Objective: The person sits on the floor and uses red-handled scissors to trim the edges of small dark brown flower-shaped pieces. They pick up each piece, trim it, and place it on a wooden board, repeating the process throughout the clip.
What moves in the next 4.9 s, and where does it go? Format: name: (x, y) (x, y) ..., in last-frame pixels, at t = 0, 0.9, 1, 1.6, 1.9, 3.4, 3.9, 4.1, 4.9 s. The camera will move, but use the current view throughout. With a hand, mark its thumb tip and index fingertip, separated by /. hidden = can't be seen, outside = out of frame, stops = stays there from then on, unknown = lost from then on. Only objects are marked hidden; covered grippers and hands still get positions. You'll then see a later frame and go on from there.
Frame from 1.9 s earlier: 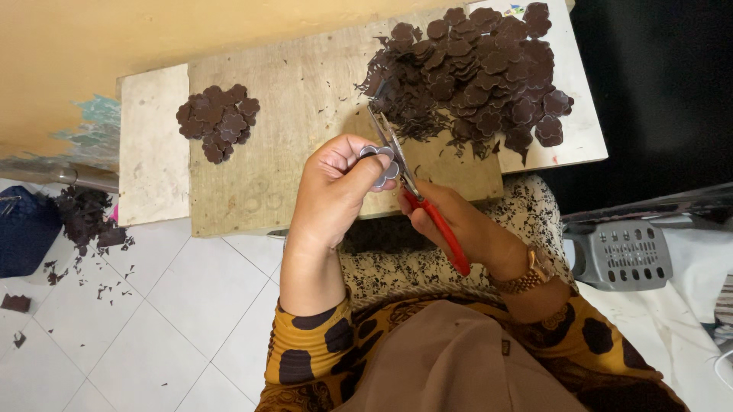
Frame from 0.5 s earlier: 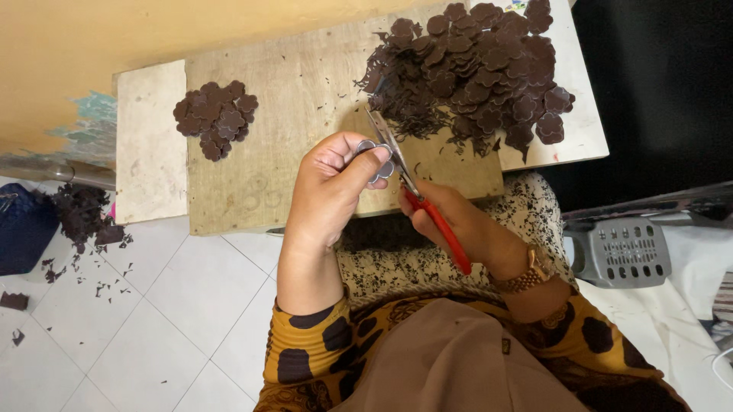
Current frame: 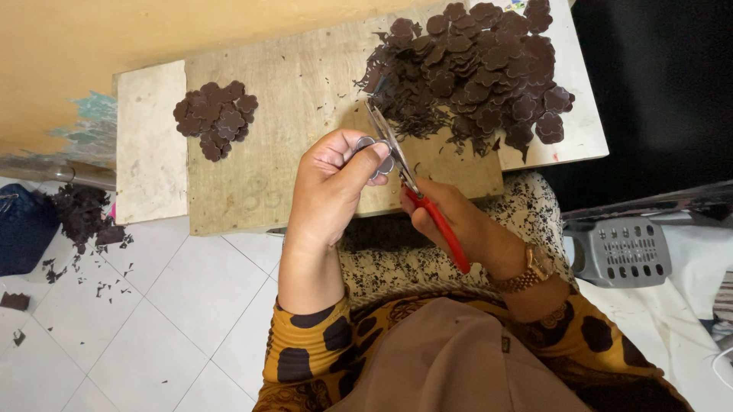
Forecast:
dark brown flower-shaped piece: (374, 158) (363, 156) (364, 158) (362, 152) (355, 148) (370, 144) (371, 146) (371, 146) (387, 152)
left hand: (380, 147)/(379, 153) (374, 154)/(369, 151) (376, 158)/(370, 154) (366, 153)/(362, 144) (359, 150)/(359, 139) (375, 152)/(357, 134) (376, 154)/(358, 138) (376, 154)/(360, 138) (384, 156)/(383, 150)

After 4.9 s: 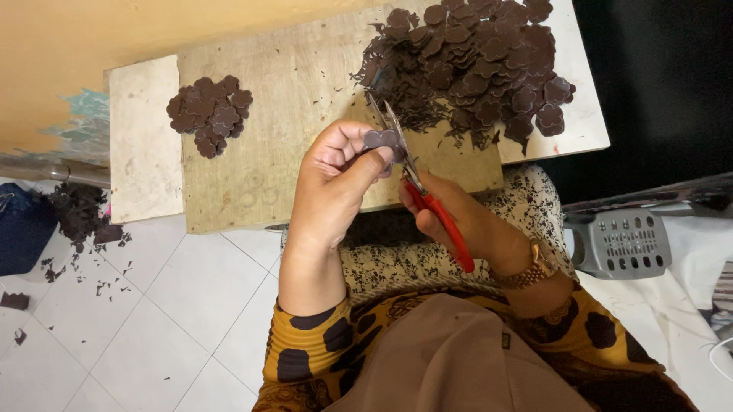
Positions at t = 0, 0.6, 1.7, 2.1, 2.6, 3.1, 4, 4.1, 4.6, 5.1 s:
red-handled scissors: (419, 189) (418, 189) (414, 188) (411, 190) (412, 190) (411, 193) (411, 190) (411, 188) (408, 194) (401, 199)
dark brown flower-shaped piece: (384, 147) (386, 154) (374, 153) (369, 153) (368, 158) (364, 157) (360, 155) (361, 148) (353, 150) (347, 153)
left hand: (381, 150)/(380, 144) (388, 150)/(383, 149) (377, 149)/(372, 145) (372, 147)/(375, 150) (374, 152)/(375, 156) (377, 153)/(377, 160) (372, 152)/(375, 155) (369, 148)/(374, 147) (365, 146)/(370, 144) (361, 151)/(366, 150)
right hand: (424, 222)/(402, 202) (421, 222)/(402, 202) (411, 207)/(410, 211) (407, 214)/(399, 208) (411, 212)/(403, 212) (412, 217)/(403, 214) (410, 210)/(411, 216) (409, 208)/(409, 212) (400, 219)/(403, 215) (399, 231)/(404, 226)

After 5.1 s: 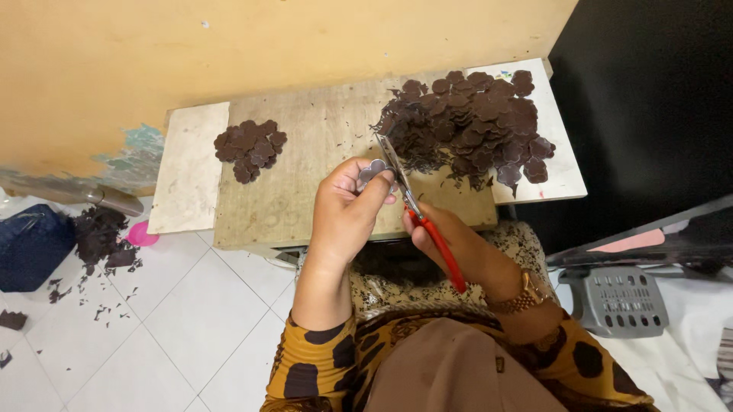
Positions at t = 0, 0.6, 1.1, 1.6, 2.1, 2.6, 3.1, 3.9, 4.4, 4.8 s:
red-handled scissors: (416, 213) (405, 192) (397, 182) (398, 179) (403, 174) (394, 163) (396, 160) (393, 165) (395, 165) (397, 172)
dark brown flower-shaped piece: (377, 176) (367, 162) (362, 145) (360, 135) (363, 130) (354, 124) (351, 122) (347, 120) (348, 122) (349, 127)
left hand: (387, 175)/(391, 175) (374, 169)/(378, 163) (366, 151)/(368, 138) (366, 141)/(361, 133) (370, 137)/(367, 128) (359, 132)/(354, 123) (357, 129)/(351, 121) (353, 130)/(346, 120) stops
right hand: (414, 233)/(416, 238) (399, 209)/(395, 217) (388, 200)/(389, 209) (394, 200)/(392, 203) (400, 194)/(396, 195) (388, 186)/(388, 186) (388, 183)/(390, 181) (395, 188)/(390, 191) (399, 183)/(396, 195) (396, 190)/(400, 198)

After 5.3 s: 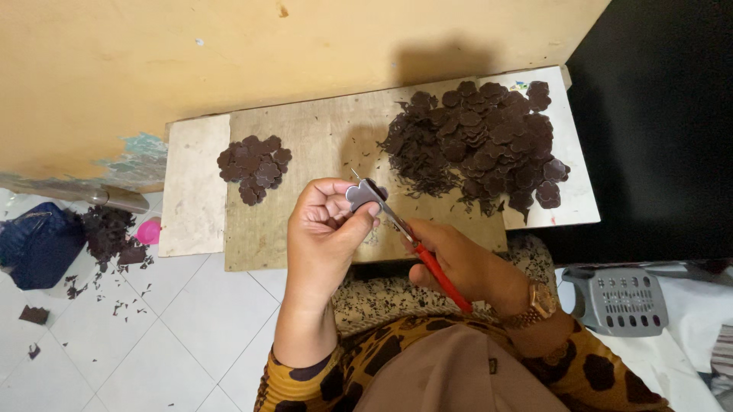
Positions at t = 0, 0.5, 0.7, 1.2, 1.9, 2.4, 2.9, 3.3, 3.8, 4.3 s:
red-handled scissors: (413, 240) (415, 241) (415, 241) (412, 242) (419, 235) (422, 237) (423, 233) (421, 233) (435, 208) (460, 196)
dark brown flower-shaped piece: (364, 197) (367, 197) (369, 199) (371, 201) (381, 201) (389, 206) (389, 202) (386, 201) (376, 192) (393, 201)
left hand: (371, 206)/(355, 189) (373, 205)/(358, 190) (376, 207)/(363, 192) (374, 208)/(370, 202) (382, 201)/(379, 197) (387, 208)/(378, 209) (387, 203)/(380, 202) (386, 201)/(380, 201) (381, 198)/(377, 185) (387, 203)/(390, 198)
right hand: (415, 277)/(410, 255) (411, 271)/(412, 253) (415, 278)/(409, 251) (414, 280)/(406, 257) (418, 261)/(408, 244) (421, 259)/(400, 238) (421, 253)/(417, 253) (418, 250)/(415, 253) (426, 224)/(421, 233) (413, 215)/(435, 217)

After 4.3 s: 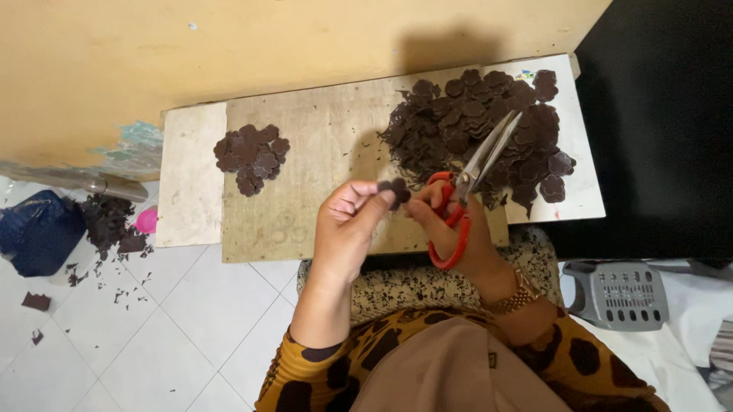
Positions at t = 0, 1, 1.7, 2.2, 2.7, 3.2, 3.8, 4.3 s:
red-handled scissors: (463, 190) (432, 207) (452, 201) (473, 181) (464, 185) (463, 182) stops
dark brown flower-shaped piece: (393, 193) (313, 178) (264, 177) stops
dark brown flower-shaped piece: hidden hidden hidden hidden hidden hidden (416, 162) (376, 144)
left hand: (387, 196)/(389, 191) (308, 183)/(307, 176) (402, 202)/(359, 176) (440, 154)/(418, 128) (448, 145)/(449, 127) (437, 132)/(431, 127) (421, 158)/(416, 154) (366, 154)/(360, 160)
right hand: (413, 209)/(436, 211) (423, 220)/(439, 204) (440, 208)/(460, 194) (452, 187)/(477, 177) (448, 189)/(471, 177) (448, 184)/(470, 175) (446, 182)/(472, 171) (443, 182)/(464, 173)

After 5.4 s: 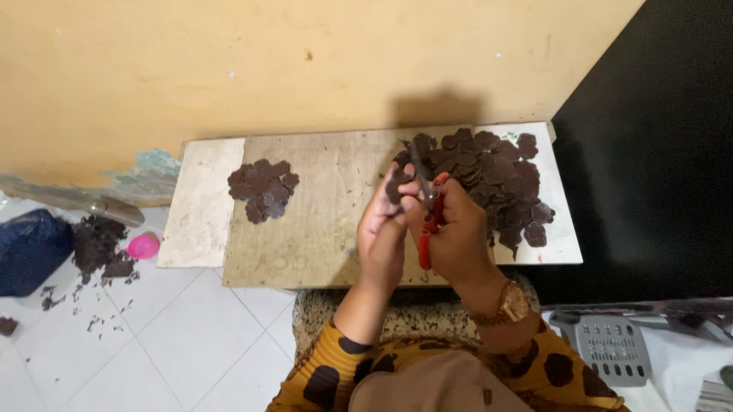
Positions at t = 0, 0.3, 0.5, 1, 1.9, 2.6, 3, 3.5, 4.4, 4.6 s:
red-handled scissors: (428, 204) (482, 192) (473, 186) (464, 195) (434, 225) (427, 234) stops
left hand: (402, 211)/(397, 164) (387, 208)/(386, 171) (399, 210)/(407, 174) (386, 191)/(393, 182) (386, 187)/(388, 175) (394, 196)/(388, 182) (395, 197)/(388, 183) (392, 198)/(386, 184) stops
right hand: (409, 203)/(417, 196) (433, 197)/(454, 201) (426, 201)/(448, 200) (427, 211)/(444, 203) (427, 243)/(418, 228) (426, 257)/(412, 240) (430, 258)/(413, 248) (430, 260)/(415, 261) (425, 259)/(421, 262) (428, 261)/(422, 262)

